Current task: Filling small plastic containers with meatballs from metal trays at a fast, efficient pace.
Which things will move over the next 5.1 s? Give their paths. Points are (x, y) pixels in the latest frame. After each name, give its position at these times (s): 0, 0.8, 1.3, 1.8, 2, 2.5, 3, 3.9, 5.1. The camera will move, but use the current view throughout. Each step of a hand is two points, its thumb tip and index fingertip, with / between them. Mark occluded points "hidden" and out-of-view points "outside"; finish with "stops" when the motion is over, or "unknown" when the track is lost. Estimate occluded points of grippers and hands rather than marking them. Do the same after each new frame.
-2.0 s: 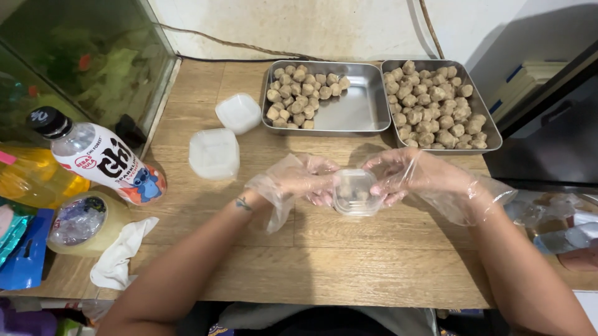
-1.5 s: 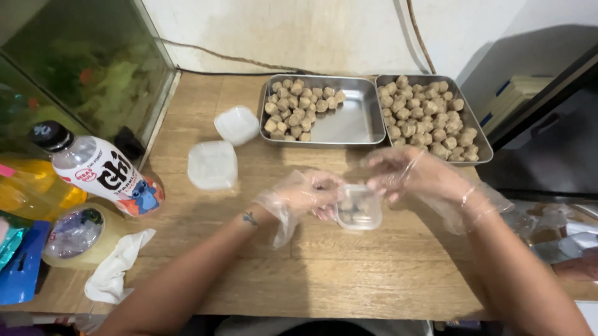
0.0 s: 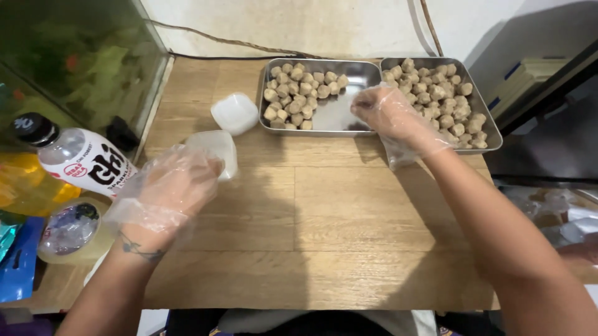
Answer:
small clear plastic container: (211, 154) (222, 148) (350, 206) (346, 204) (348, 199) (341, 192) (342, 190) stops
pair of brown meatballs: hidden hidden hidden hidden (345, 92) (338, 175) (335, 200) (341, 200) (341, 197)
left hand: (210, 168)/(216, 172) (191, 138)/(227, 121) (337, 219)/(359, 209) (352, 242)/(345, 160) (341, 229)/(346, 170) (347, 219)/(343, 166) (345, 218)/(340, 164) (349, 217)/(342, 167) (345, 213)/(337, 159)
right hand: (350, 118)/(347, 112) (364, 126)/(359, 121) (340, 100)/(328, 94) (344, 97)/(334, 89) (348, 102)/(343, 104) (338, 191)/(329, 171) (345, 198)/(337, 181) (329, 104)/(314, 92) (336, 89)/(337, 80)

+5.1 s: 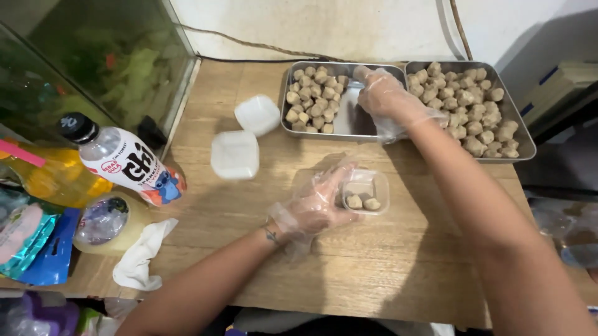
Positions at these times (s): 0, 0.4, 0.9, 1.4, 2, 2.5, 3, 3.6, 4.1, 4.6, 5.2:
clear square plastic lid: (257, 114) (257, 114) (257, 114) (257, 114) (257, 114) (257, 114) (261, 118) (260, 119) (311, 142) (382, 175) (367, 189)
pair of brown meatballs: hidden hidden (376, 100) hidden hidden (367, 188) stops
left hand: (366, 219)/(360, 164) (364, 220)/(360, 164) (365, 222)/(358, 167) (372, 220)/(367, 168) (371, 224)/(361, 163) (370, 226)/(353, 155) (284, 125)/(261, 111) (276, 126)/(257, 111) (347, 81)/(340, 90) (375, 187)/(393, 188) (350, 178)/(353, 170)
right hand: (360, 94)/(361, 84) (377, 89)/(376, 88) (365, 115)/(360, 106) (351, 180)/(344, 197) (377, 201)/(371, 197) (381, 161)/(374, 155) (423, 112)/(421, 105) (442, 107)/(442, 100) (413, 114)/(392, 110) (393, 168)/(378, 156) (383, 179)/(369, 168)

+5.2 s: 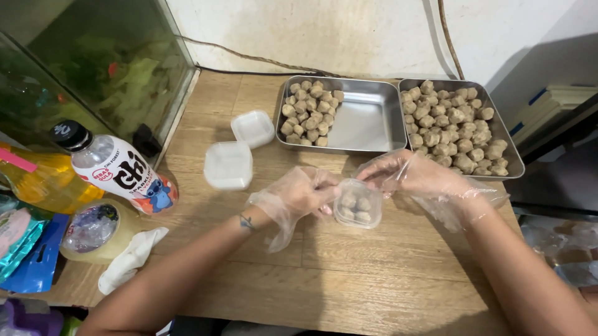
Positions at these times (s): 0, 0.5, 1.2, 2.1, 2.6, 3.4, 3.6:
small clear plastic container: (358, 206) (359, 208) (361, 210) (360, 209) (362, 213) (413, 242) (461, 264)
clear square plastic lid: (358, 202) (359, 206) (361, 208) (360, 207) (362, 211) (413, 240) (461, 262)
pair of brown meatballs: (355, 215) (357, 217) (359, 219) (358, 218) (359, 223) (413, 253) (459, 274)
Chi sparkling water bottle with black cap: (119, 170) (119, 170) (119, 170) (83, 162) (76, 159) stops
left hand: (340, 190)/(344, 182) (340, 194)/(346, 179) (324, 217)/(323, 213) (173, 179)/(168, 172) (171, 179)/(166, 179) (268, 185)/(265, 164) (246, 186)/(239, 165)
right hand: (372, 193)/(360, 181) (365, 192)/(355, 185) (366, 192)/(356, 186) (365, 198)/(354, 190) (369, 199)/(355, 192) (406, 251)/(386, 253) (434, 255)/(415, 240)

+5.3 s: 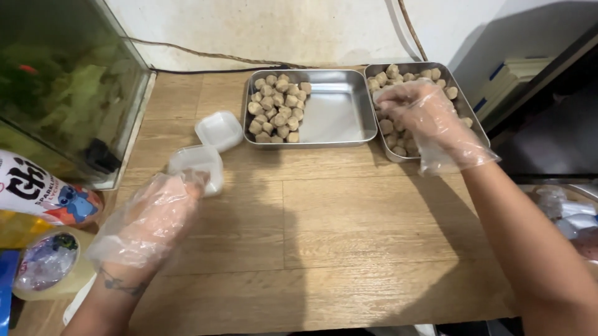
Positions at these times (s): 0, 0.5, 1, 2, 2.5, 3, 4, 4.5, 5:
small clear plastic container: (195, 171) (329, 215) (354, 226) (343, 209) (337, 208) (341, 207) (339, 212) (338, 211) (344, 210)
pair of brown meatballs: hidden hidden hidden (336, 181) (330, 218) (339, 213) (337, 221) (336, 222) (343, 220)
pair of brown meatballs: hidden hidden hidden (324, 94) (324, 94) (324, 94) (343, 169) (341, 188) (339, 204)
left hand: (178, 176)/(180, 178) (319, 246)/(337, 237) (353, 262)/(358, 200) (338, 244)/(329, 188) (339, 243)/(330, 183) (339, 241)/(327, 181) (342, 240)/(339, 188) (342, 241)/(328, 170) (211, 197)/(247, 138)
right hand: (379, 109)/(374, 105) (344, 117)/(335, 114) (307, 106)/(300, 90) (333, 186)/(322, 173) (350, 220)/(343, 215) (336, 113)/(334, 107) (345, 187)/(331, 174) (331, 231)/(312, 212) (357, 202)/(349, 202)

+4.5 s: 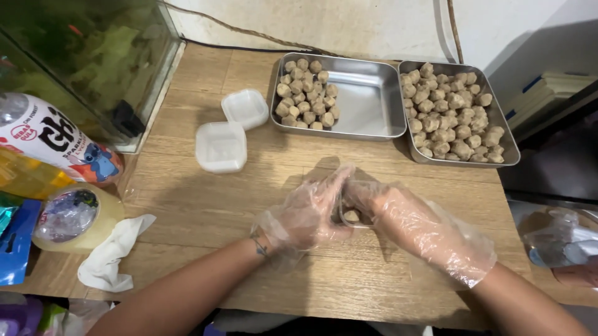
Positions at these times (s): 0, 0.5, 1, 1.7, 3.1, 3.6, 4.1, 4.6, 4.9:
small clear plastic container: (358, 206) (365, 205) (365, 205) (365, 205) (365, 205) (365, 205) (364, 205) (374, 211) (403, 234)
clear square plastic lid: (245, 108) (245, 108) (253, 109) (253, 113) (395, 165) (374, 195) (365, 203) (375, 209) (405, 234)
pair of brown meatballs: (354, 217) (362, 215) (362, 215) (362, 215) (362, 215) (362, 215) (361, 214) (371, 221) (398, 244)
pair of brown meatballs: (365, 183) (359, 199) (359, 199) (359, 199) (359, 199) (359, 199) (360, 198) (370, 204) (400, 227)
left hand: (359, 236)/(353, 163) (255, 173)/(299, 118) (264, 120)/(250, 106) (258, 127)/(249, 117) (405, 201)/(429, 161) (341, 193)/(337, 199) (343, 194)/(344, 177) (351, 198)/(358, 185) (385, 213)/(394, 194)
right hand: (355, 225)/(337, 203) (387, 198)/(379, 197) (431, 123)/(434, 123) (428, 126)/(427, 123) (422, 162)/(414, 154) (379, 187)/(369, 172) (358, 199)/(352, 187) (372, 152)/(372, 151) (352, 86)/(355, 93)

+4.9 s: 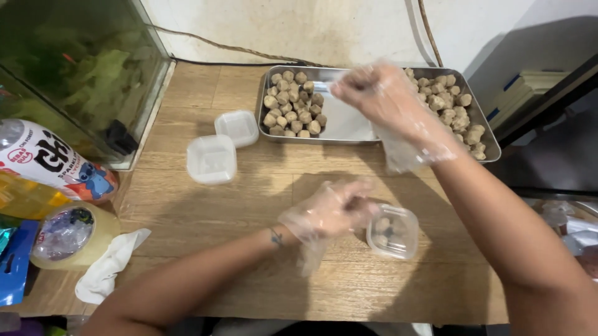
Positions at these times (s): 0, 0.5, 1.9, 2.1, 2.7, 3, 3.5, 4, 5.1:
small clear plastic container: (392, 232) (405, 239) hidden hidden hidden hidden hidden hidden hidden
clear square plastic lid: (392, 231) (404, 238) hidden hidden hidden hidden hidden hidden hidden
small clear plastic container: (211, 159) (211, 159) (208, 137) (249, 146) (349, 216) (350, 218) (343, 196) stops
left hand: (373, 213)/(382, 194) (353, 215)/(338, 214) (193, 160)/(197, 148) (217, 143)/(251, 143) (349, 246)/(369, 206) (344, 253)/(353, 182) (344, 227)/(337, 166) (345, 222)/(333, 158) (345, 218)/(334, 156)
right hand: (332, 93)/(337, 100) (290, 80)/(293, 88) (351, 150)/(346, 141) (364, 149)/(354, 137) (386, 154)/(371, 138) (337, 130)/(328, 113) (335, 126)/(328, 119) (339, 191)/(327, 179) (335, 181)/(336, 181)

